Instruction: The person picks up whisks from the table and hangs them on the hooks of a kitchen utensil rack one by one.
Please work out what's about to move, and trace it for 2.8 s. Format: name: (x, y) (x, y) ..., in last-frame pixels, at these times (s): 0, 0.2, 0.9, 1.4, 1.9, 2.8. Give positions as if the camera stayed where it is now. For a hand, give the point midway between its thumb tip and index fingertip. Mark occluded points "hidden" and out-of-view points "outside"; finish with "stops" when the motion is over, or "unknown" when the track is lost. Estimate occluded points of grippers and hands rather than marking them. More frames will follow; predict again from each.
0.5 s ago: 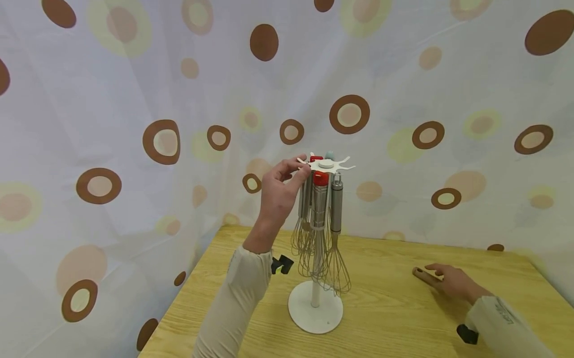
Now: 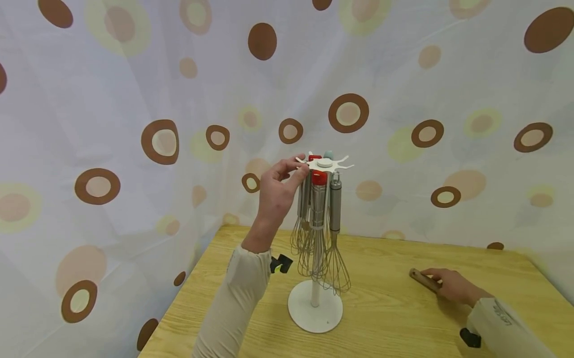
wooden-handled whisk: (438, 288) (435, 291) (402, 264) (380, 243) (367, 226) (351, 211)
right hand: (429, 277) (425, 278) (391, 249) (374, 225) (368, 203) (354, 187)

